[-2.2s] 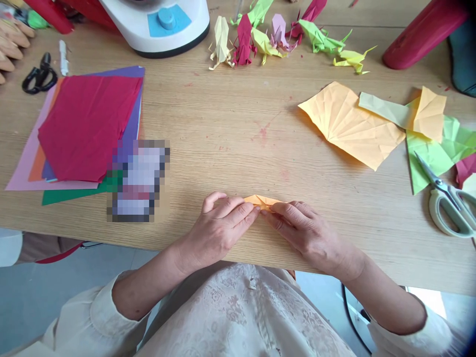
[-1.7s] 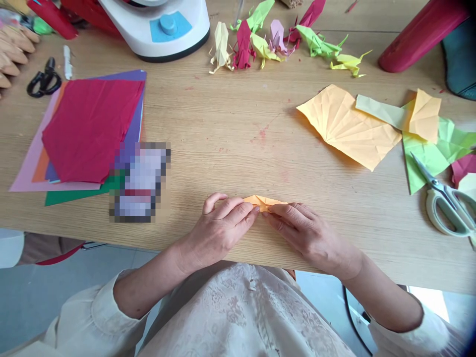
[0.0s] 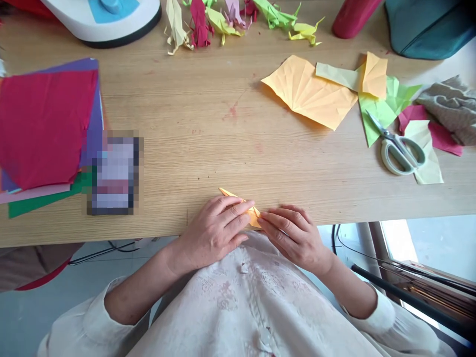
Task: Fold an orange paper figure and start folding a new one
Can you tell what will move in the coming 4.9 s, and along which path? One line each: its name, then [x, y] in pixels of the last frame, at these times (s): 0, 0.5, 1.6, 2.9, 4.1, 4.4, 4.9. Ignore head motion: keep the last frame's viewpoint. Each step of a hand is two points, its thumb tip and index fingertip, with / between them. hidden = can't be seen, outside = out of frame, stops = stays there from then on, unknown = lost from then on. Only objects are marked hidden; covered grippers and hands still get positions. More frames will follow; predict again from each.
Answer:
small folded orange paper figure: [248, 210] [245, 203] [247, 198] [251, 199] [253, 204] stops
left hand: [244, 231]/[253, 218] [236, 211]/[248, 207] [243, 206]/[249, 206] [248, 205]/[250, 208] [248, 209]/[248, 214] stops
right hand: [270, 231]/[256, 223] [269, 227]/[259, 221] [258, 211]/[259, 212] [276, 214]/[272, 215] [276, 216]/[275, 217] [277, 228]/[272, 218] [280, 228]/[273, 218]

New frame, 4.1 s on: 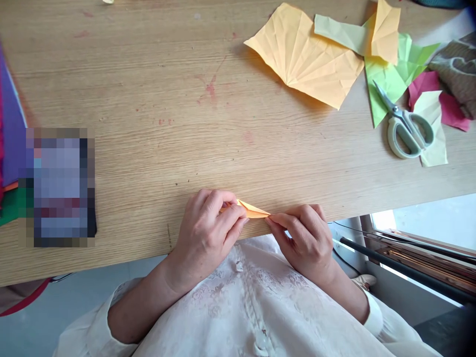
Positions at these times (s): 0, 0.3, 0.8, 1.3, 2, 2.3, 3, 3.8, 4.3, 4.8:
right hand: [273, 218]/[273, 221] [276, 230]/[270, 223] [278, 231]/[271, 222] [276, 228]/[268, 222] [267, 224]/[266, 222] [265, 218]/[265, 220] [267, 217]/[267, 220] [268, 228]/[260, 216] [267, 228]/[261, 221] [271, 230]/[266, 220]

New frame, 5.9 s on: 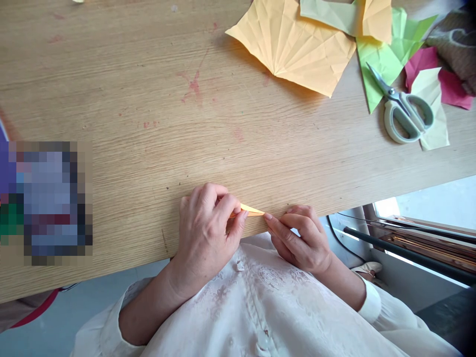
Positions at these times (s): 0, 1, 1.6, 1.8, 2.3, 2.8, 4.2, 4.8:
left hand: [239, 209]/[236, 215] [246, 209]/[245, 207] stops
right hand: [272, 225]/[265, 217] [271, 228]/[263, 220] [261, 229]/[255, 220] [263, 228]/[258, 220] [265, 226]/[257, 221] [268, 226]/[261, 222] [275, 227]/[265, 219] [264, 229]/[249, 219]

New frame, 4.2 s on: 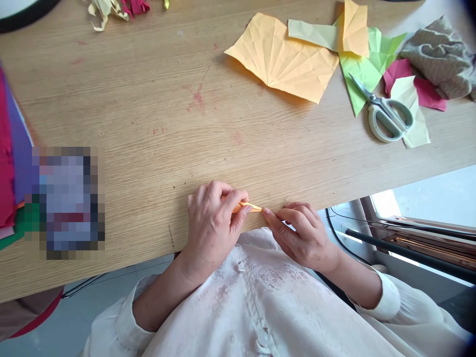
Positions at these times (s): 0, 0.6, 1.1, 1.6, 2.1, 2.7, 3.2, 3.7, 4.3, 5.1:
small folded orange paper figure: [248, 206] [249, 206] [249, 207] [247, 206] [240, 206] [236, 204] [234, 206] [236, 205] [236, 203] [236, 208]
left hand: [249, 204]/[245, 202] [247, 204]/[244, 202] [245, 204]/[244, 201] [248, 204]/[243, 202] [240, 203]/[241, 202] [236, 203]/[240, 201] [226, 207]/[237, 203] [229, 207]/[240, 199] [232, 207]/[240, 193] [234, 207]/[242, 196]
right hand: [274, 221]/[264, 213] [264, 225]/[250, 214] [273, 229]/[263, 216] [267, 223]/[257, 211] [269, 222]/[258, 211] [253, 227]/[241, 207] [254, 223]/[242, 207] [254, 222]/[240, 207] [254, 223]/[240, 208] [265, 214]/[247, 204]

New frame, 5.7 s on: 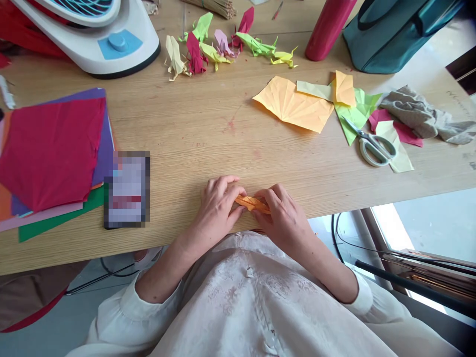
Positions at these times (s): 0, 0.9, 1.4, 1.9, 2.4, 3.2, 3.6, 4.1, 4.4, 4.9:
small folded orange paper figure: [248, 202] [235, 129] [241, 139] [241, 139] [234, 135] [241, 140] [232, 133] [245, 147] stops
left hand: [241, 204]/[245, 198] [242, 124]/[236, 132] [250, 135]/[241, 146] [249, 138]/[238, 150] [242, 129]/[230, 146] [250, 136]/[238, 150] [238, 130]/[227, 144] [256, 148]/[241, 162] [256, 152]/[249, 157] [253, 151]/[248, 158]
right hand: [258, 208]/[257, 204] [244, 130]/[242, 146] [236, 145]/[246, 163] [233, 147]/[245, 164] [232, 152]/[240, 169] [233, 146]/[242, 163] [234, 162]/[250, 175] [244, 135]/[252, 142] [247, 133]/[257, 136] [248, 133]/[256, 137]

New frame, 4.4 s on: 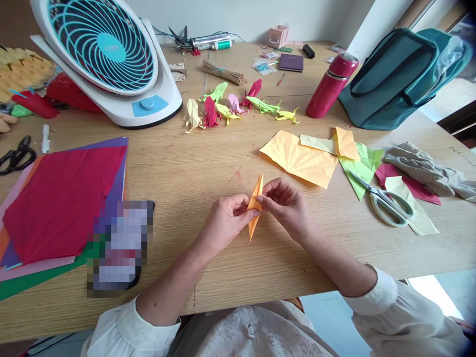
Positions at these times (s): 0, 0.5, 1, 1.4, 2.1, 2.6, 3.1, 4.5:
left hand: [264, 212]/[256, 215] [261, 210]/[256, 214] [259, 213]/[250, 218] [253, 211]/[241, 218] [257, 215]/[240, 223] [257, 212]/[251, 221] [253, 208]/[247, 218] [251, 205]/[257, 203]
right hand: [256, 198]/[265, 196] [257, 199]/[265, 198] [263, 203]/[268, 203] [260, 208]/[261, 208] [258, 213]/[260, 211] [256, 209]/[258, 209] [256, 206]/[256, 207] [258, 201]/[258, 204]

